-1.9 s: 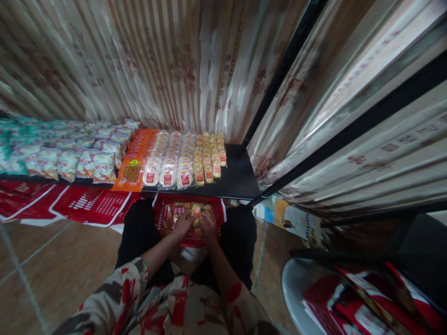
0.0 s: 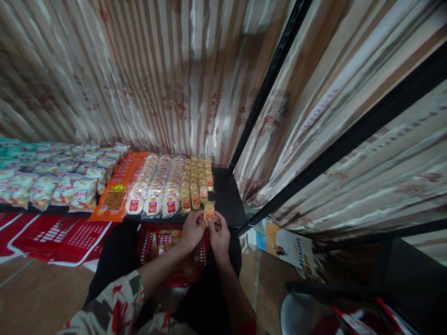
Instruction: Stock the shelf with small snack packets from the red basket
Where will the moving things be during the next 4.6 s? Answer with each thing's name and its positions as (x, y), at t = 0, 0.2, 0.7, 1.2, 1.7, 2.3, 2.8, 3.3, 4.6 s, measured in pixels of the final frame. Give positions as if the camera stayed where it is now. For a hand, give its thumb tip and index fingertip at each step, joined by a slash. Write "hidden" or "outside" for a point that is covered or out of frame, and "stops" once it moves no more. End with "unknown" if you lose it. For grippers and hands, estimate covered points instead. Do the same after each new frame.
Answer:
small yellow snack packet: (210, 211) (212, 206) (217, 194) (214, 189) (212, 188) (212, 187) (212, 188) (210, 186) (211, 190)
left hand: (202, 220)/(206, 215) (206, 214)/(210, 206) (215, 203)/(217, 199) (217, 202)/(222, 196) (214, 205)/(218, 195) (211, 207)/(215, 196) stops
right hand: (211, 219)/(213, 213) (213, 211)/(215, 206) (219, 198)/(220, 196) (217, 193)/(217, 190) (215, 192)/(215, 190) (215, 191)/(215, 192) (224, 186)/(218, 186) (218, 179)/(214, 176) (222, 163)/(214, 164)

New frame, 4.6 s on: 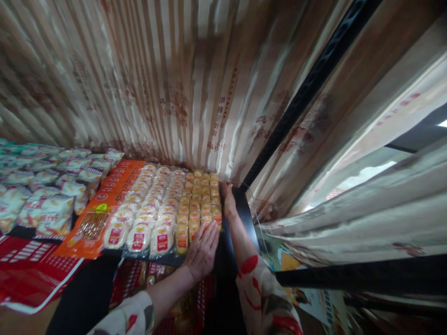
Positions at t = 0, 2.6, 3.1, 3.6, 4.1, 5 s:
small yellow snack packet: hidden (160, 288) (165, 295) (167, 301) (177, 302) (211, 277)
left hand: (213, 246)/(219, 232) (158, 278)/(160, 283) (161, 303)/(164, 284) (166, 310)/(167, 292) (176, 311)/(175, 300) (204, 286)/(207, 279)
right hand: (232, 184)/(221, 182) (162, 298)/(160, 289) unknown

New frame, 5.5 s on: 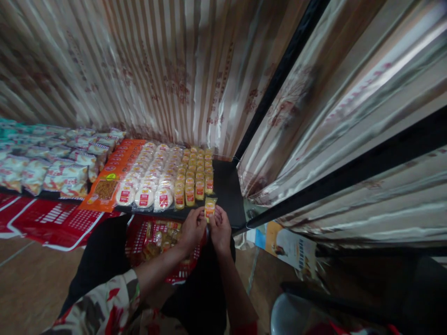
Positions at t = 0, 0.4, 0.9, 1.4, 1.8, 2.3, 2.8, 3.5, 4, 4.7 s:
small yellow snack packet: (210, 208) (212, 205) (213, 202) (213, 194) (213, 192) (213, 189) stops
left hand: (204, 218)/(207, 210) (206, 217)/(209, 209) (207, 215)/(209, 206) (210, 210)/(212, 202) (211, 208)/(214, 200) (211, 206)/(214, 198) (208, 205)/(213, 199) (208, 209)/(214, 202) (207, 211)/(214, 202) (204, 211)/(210, 202)
right hand: (211, 214)/(214, 207) (213, 211)/(216, 205) (215, 208)/(218, 201) (215, 201)/(217, 194) (215, 199)/(217, 192) (215, 196)/(216, 190) stops

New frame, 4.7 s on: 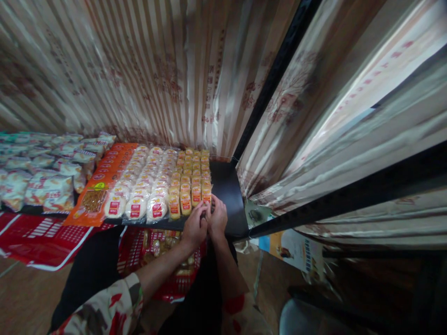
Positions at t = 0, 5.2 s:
left hand: (202, 220)/(208, 209) (155, 258)/(156, 252)
right hand: (210, 202)/(211, 196) (165, 250)/(168, 249)

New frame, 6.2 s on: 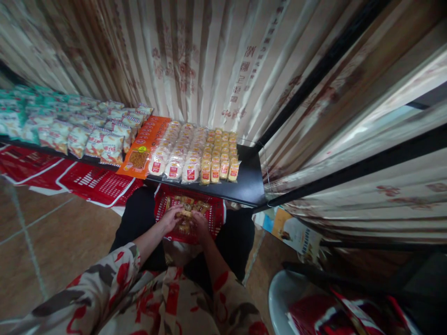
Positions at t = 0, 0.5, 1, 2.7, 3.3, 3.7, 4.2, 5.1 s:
small yellow snack packet: (186, 213) (187, 212) (190, 209) (183, 215) (188, 215) (189, 216) (189, 218) (181, 227)
left hand: (182, 210)/(183, 206) (182, 209)/(182, 201) (183, 209)/(183, 201) (186, 207)/(188, 203) (184, 210)/(185, 209) (190, 214)/(187, 212) (191, 213)/(188, 212) unknown

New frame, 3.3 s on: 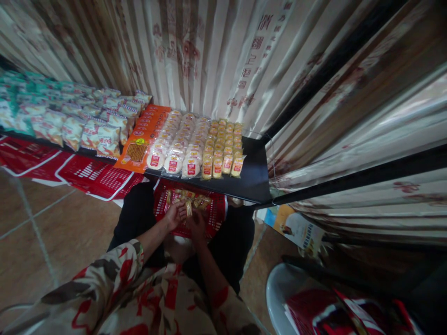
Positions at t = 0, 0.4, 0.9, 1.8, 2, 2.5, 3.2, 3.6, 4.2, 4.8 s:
small yellow snack packet: (189, 209) (189, 211) (189, 213) (181, 221) (182, 220) (186, 213) (201, 211) (210, 206) (223, 204) (227, 195)
right hand: (189, 215)/(191, 210) (190, 216)/(191, 212) (188, 218)/(191, 213) (181, 227)/(181, 220) (182, 225)/(182, 215) (189, 215)/(187, 211) (199, 214)/(199, 210) (210, 212)/(206, 208) (220, 211)/(222, 204) (229, 204)/(231, 195)

